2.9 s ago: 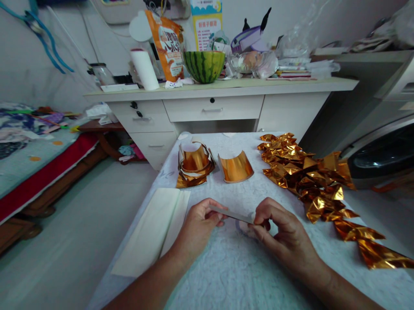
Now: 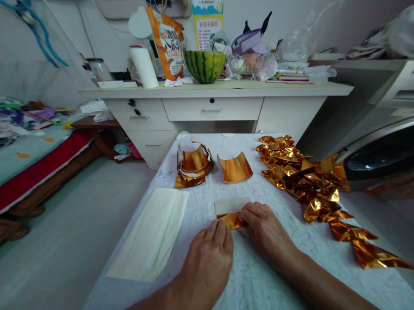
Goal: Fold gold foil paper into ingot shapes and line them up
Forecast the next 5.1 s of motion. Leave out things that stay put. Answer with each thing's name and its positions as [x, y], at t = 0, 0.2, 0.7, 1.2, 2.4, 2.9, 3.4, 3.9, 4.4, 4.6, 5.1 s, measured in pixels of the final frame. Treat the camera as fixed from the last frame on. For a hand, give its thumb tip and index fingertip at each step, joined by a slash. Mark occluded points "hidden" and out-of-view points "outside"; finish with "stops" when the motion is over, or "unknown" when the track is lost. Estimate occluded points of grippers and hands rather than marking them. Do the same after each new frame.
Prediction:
gold foil sheet with white backing: [232, 214] [230, 215] [231, 220] [230, 220] [235, 215] [235, 215] [235, 214] [240, 216] [238, 213] [233, 211] [233, 210]
left hand: [218, 244]/[229, 229] [217, 240]/[226, 235] [222, 223]/[226, 223] [220, 226]/[224, 220] [211, 228]/[223, 222] [221, 224]/[223, 223] [218, 224]/[217, 197] [227, 218]/[230, 215] [224, 210]/[223, 215] [222, 209]/[220, 205] [224, 210]/[218, 196]
right hand: [246, 220]/[241, 227] [241, 219]/[240, 223] [235, 222]/[239, 221] [235, 222]/[239, 221] [262, 215]/[257, 209] [249, 214]/[252, 214] [251, 217]/[252, 213] [249, 221]/[245, 219] [258, 206]/[262, 217] [259, 212]/[259, 207] [250, 223]/[245, 222]

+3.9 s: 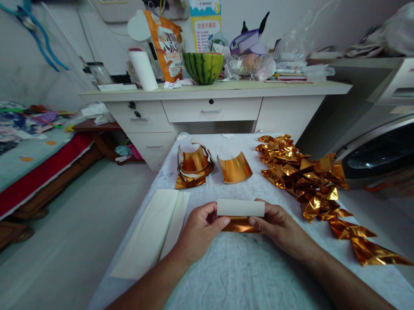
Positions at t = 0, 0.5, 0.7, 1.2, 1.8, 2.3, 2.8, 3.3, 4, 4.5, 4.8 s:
gold foil sheet with white backing: [240, 215] [238, 213] [233, 211] [233, 210] [237, 217] [241, 215] stops
left hand: [228, 218]/[230, 214] [224, 210]/[223, 215] [222, 209]/[221, 205] [225, 210]/[219, 196] [229, 225]/[237, 225] [240, 236]/[241, 231] [244, 231]/[243, 233] [241, 229]/[242, 234] [238, 226]/[240, 235] stops
right hand: [249, 221]/[245, 219] [258, 205]/[261, 217] [259, 212]/[259, 206] [250, 222]/[245, 222] [246, 226]/[242, 231] [256, 224]/[251, 228] [251, 225]/[251, 230] [250, 222]/[251, 228] [249, 220]/[250, 225] stops

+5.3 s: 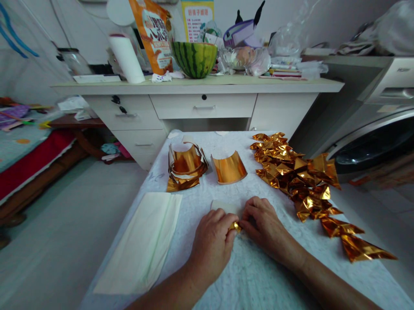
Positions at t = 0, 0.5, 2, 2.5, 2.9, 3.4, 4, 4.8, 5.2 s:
gold foil sheet with white backing: [236, 218] [238, 219] [237, 219] [235, 219] [228, 220] [229, 222] [231, 221] [236, 220] [238, 220]
left hand: [232, 229]/[239, 228] [232, 231]/[238, 233] [229, 232]/[237, 230] [228, 230]/[236, 230] [213, 215]/[215, 197] [215, 219]/[217, 202] [222, 218]/[225, 208] [217, 240]/[239, 228] [230, 234]/[236, 237]
right hand: [241, 221]/[245, 224] [243, 220]/[245, 224] [252, 218]/[247, 189] [242, 227]/[238, 230] [241, 228]/[237, 228] [246, 225]/[243, 227] [243, 231]/[244, 229] [249, 224]/[243, 229] [249, 224]/[242, 226]

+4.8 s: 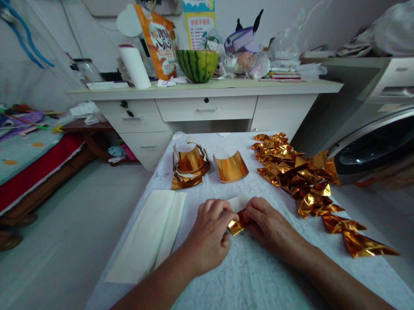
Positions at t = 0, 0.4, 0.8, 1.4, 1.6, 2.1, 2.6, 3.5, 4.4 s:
left hand: [220, 236]/[241, 224] [232, 230]/[239, 233] [232, 239]/[239, 243] [232, 233]/[235, 237] [231, 235]/[232, 236] [228, 231]/[231, 236] [227, 229]/[228, 233] [222, 230]/[230, 224] [224, 229]/[227, 221]
right hand: [251, 221]/[245, 226] [251, 220]/[244, 223] [252, 223]/[243, 223] [244, 235]/[239, 233] [242, 232]/[238, 236] [243, 229]/[241, 234] [242, 226]/[242, 231] [241, 225]/[241, 228] [237, 226]/[239, 223]

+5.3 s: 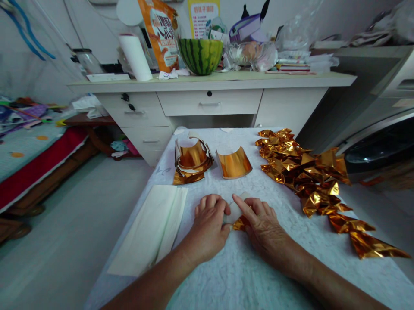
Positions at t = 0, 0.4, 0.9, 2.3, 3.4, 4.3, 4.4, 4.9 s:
gold foil sheet with white backing: [237, 217] [242, 216] [242, 213] [243, 206] [233, 205] [234, 212] stops
left hand: [225, 226]/[228, 217] [225, 226]/[229, 214] [235, 226]/[231, 205] [235, 207]/[231, 200] [231, 213]/[228, 192] [225, 215]/[239, 201] [225, 214]/[239, 202] [229, 222]/[239, 205]
right hand: [251, 223]/[232, 198] [260, 222]/[244, 191] [255, 207]/[252, 199] [255, 207]/[259, 199] [255, 210]/[250, 208] [242, 233]/[238, 238] [241, 232]/[239, 236] [242, 226]/[240, 230]

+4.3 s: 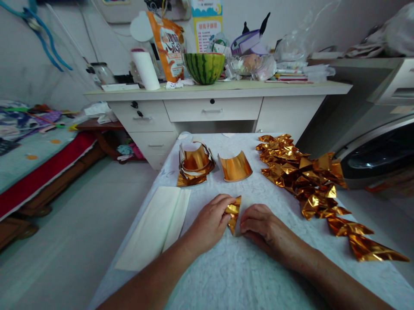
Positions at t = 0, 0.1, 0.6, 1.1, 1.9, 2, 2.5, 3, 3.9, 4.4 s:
left hand: [227, 216]/[240, 203] [227, 216]/[240, 205] [231, 223]/[240, 207] [232, 225]/[238, 206] [229, 224]/[238, 209] [230, 225]/[239, 209] [232, 228]/[233, 225] [233, 230]/[234, 231] stops
right hand: [242, 234]/[239, 239] [242, 233]/[240, 237] [242, 227]/[241, 231] [240, 224]/[241, 227] stops

